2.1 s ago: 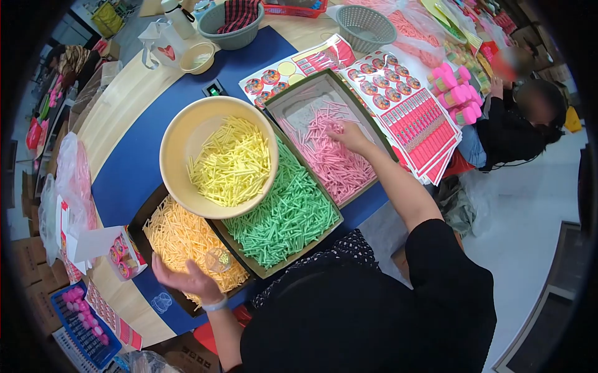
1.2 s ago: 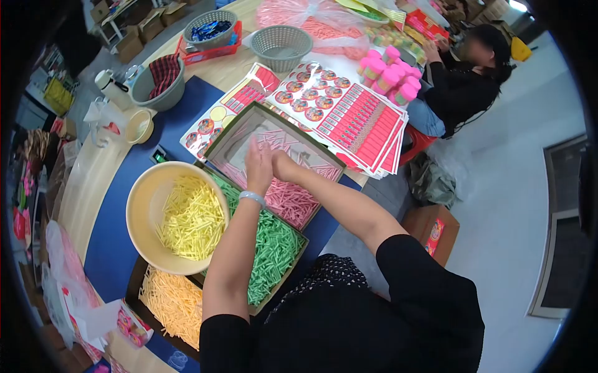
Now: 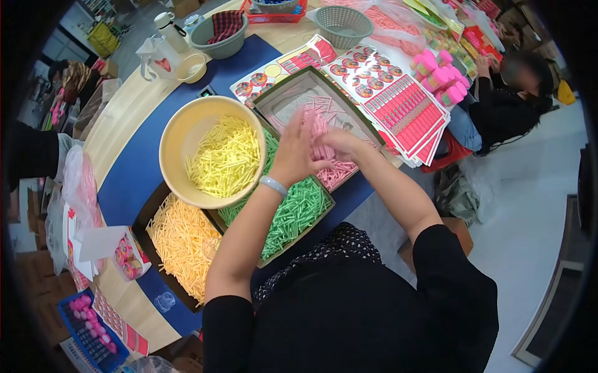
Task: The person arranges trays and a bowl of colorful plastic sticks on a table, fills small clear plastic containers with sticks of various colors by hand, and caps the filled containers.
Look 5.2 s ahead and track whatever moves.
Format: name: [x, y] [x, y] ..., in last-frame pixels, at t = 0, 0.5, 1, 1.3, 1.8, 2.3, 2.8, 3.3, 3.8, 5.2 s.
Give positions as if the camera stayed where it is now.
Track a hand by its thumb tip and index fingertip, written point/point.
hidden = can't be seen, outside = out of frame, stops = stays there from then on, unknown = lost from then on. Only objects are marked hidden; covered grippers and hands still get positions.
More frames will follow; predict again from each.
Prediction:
clear plastic cup: [212, 250] [212, 250] [212, 250] [212, 250] [214, 237] [214, 223] [216, 213] [221, 205] [216, 201] [218, 257]
bundle of pink sticks: [320, 138] [309, 170] [330, 136] [296, 144] [216, 208] [217, 193] [228, 181] [235, 177] [229, 186] [218, 253]
left hand: [326, 149]/[306, 114] [316, 182]/[308, 144] [272, 243]/[248, 228] [228, 260]/[200, 252] [234, 253]/[202, 231] [232, 222]/[185, 214] [231, 217]/[187, 207] [234, 213]/[192, 200] [231, 205]/[189, 194] [228, 257]/[202, 259]
right hand: [315, 140]/[309, 140] [291, 162]/[284, 162] [323, 137]/[334, 138] [288, 149]/[291, 146] [202, 203]/[193, 204] [199, 177]/[189, 175] [210, 168]/[201, 160] [215, 170]/[205, 162] [207, 184]/[198, 165] [247, 217]/[245, 210]

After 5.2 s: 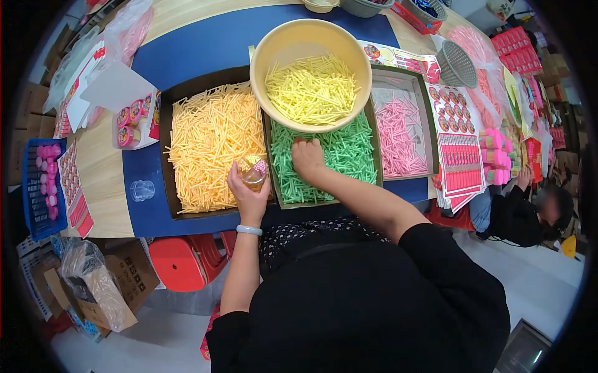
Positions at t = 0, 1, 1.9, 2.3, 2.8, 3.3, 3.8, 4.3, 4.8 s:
bundle of green sticks: hidden [327, 152] [328, 149] [339, 150] [327, 152] [335, 142] [333, 142] [331, 181] [276, 158]
left hand: [263, 179]/[235, 165] [320, 164]/[318, 160] [310, 149]/[322, 144] [296, 157]/[303, 153] [298, 162]/[295, 151] [331, 141]/[333, 133] [337, 139]/[326, 116] [333, 188]/[344, 150] [248, 187]/[248, 151]
right hand: [299, 154]/[301, 146] [340, 155]/[338, 143] [314, 143]/[312, 143] [327, 151]/[336, 155] [322, 161]/[329, 161] [324, 159]/[325, 163] [318, 140]/[316, 137] [310, 158]/[307, 158] [268, 158]/[267, 163]

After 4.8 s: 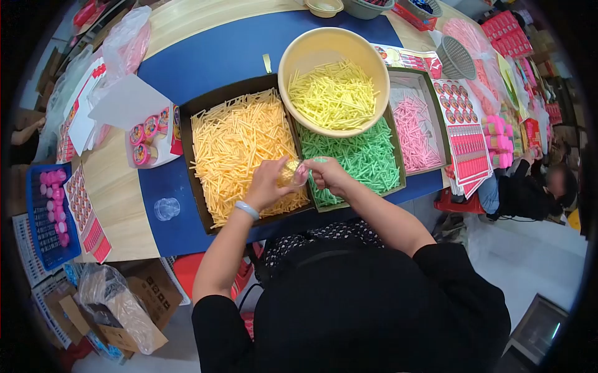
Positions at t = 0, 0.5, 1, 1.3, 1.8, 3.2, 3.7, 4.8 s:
clear plastic cup: [292, 173] [243, 145] [224, 147] [229, 151] [241, 157] [169, 179] [178, 181] [178, 181]
bundle of pink sticks: [301, 172] [237, 134] [218, 133] [223, 135] [238, 143] [165, 173] [174, 177] [174, 177]
bundle of green sticks: [316, 165] [272, 123] [242, 122] [250, 130] [247, 152] [173, 173] [183, 176] [183, 176]
left hand: [288, 195]/[285, 160] [263, 161]/[225, 132] [239, 163]/[200, 132] [244, 161]/[208, 133] [256, 171]/[219, 143] [183, 181]/[162, 179] [180, 198]/[165, 195] [214, 136]/[218, 132]
right hand: [307, 166]/[306, 170] [265, 99]/[258, 90] [225, 109]/[220, 101] [224, 129]/[220, 112] [247, 121]/[227, 122] [236, 166]/[238, 150] [218, 129]/[231, 117] [223, 159]/[221, 144]

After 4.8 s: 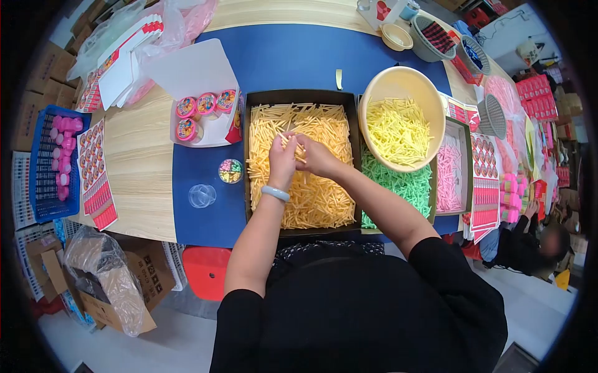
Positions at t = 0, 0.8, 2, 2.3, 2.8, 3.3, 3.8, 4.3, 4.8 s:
bundle of orange sticks: [293, 146] [310, 163] [313, 162] [316, 172] [317, 170] [323, 141] [323, 161] [316, 168] [322, 174]
left hand: [295, 139]/[296, 135] [298, 148]/[302, 137] [288, 154]/[308, 153] [302, 146]/[310, 140] [327, 163]/[325, 141] [291, 134]/[314, 126] [342, 183]/[322, 140] [240, 195]/[193, 178] [229, 198]/[198, 186]
right hand: [292, 163]/[292, 148] [298, 168]/[295, 166] [306, 166]/[302, 166] [304, 170]/[303, 175] [309, 170]/[307, 173] [296, 151]/[296, 144] [310, 158]/[306, 155] [306, 172]/[304, 176] [311, 151]/[306, 151]

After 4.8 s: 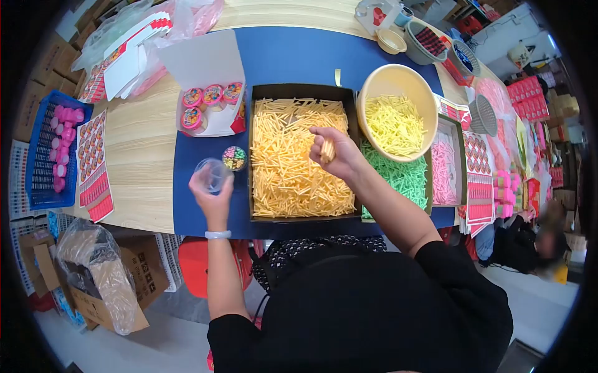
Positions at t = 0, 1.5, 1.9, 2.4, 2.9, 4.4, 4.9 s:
clear plastic cup: [212, 176] [367, 130] [340, 175] [343, 190] [338, 190] hidden hidden
bundle of orange sticks: [328, 150] [390, 133] [341, 170] [345, 186] [342, 186] hidden hidden
left hand: [235, 178]/[204, 165] [377, 147]/[364, 105] [349, 190]/[334, 163] [346, 199]/[336, 178] [348, 196]/[329, 179] unknown
right hand: [317, 128]/[313, 129] [410, 110]/[387, 88] [508, 119]/[500, 101] [521, 143]/[517, 129] unknown

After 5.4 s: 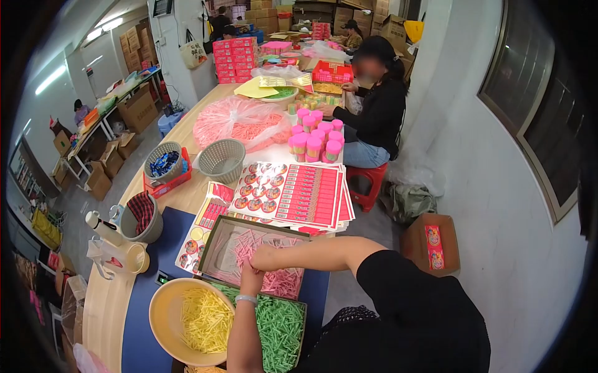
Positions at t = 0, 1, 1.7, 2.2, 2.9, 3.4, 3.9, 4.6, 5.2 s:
clear plastic cup: hidden hidden hidden hidden hidden outside outside [204, 356] [228, 356]
bundle of orange sticks: hidden hidden hidden hidden hidden outside outside [197, 348] [223, 347]
bundle of pink sticks: [249, 262] [247, 265] [226, 262] [243, 267] [242, 336] [222, 367] outside [208, 358] [232, 347]
left hand: [267, 269]/[256, 258] [259, 271]/[257, 266] [223, 270]/[234, 264] [245, 266]/[219, 253] [262, 344]/[230, 329] outside outside [221, 355]/[185, 349] [249, 362]/[211, 344]
right hand: [260, 266]/[262, 264] [241, 256]/[246, 260] [220, 264]/[219, 260] [238, 269]/[240, 272] [235, 335]/[239, 337] outside outside [193, 357]/[181, 341] [216, 351]/[207, 334]

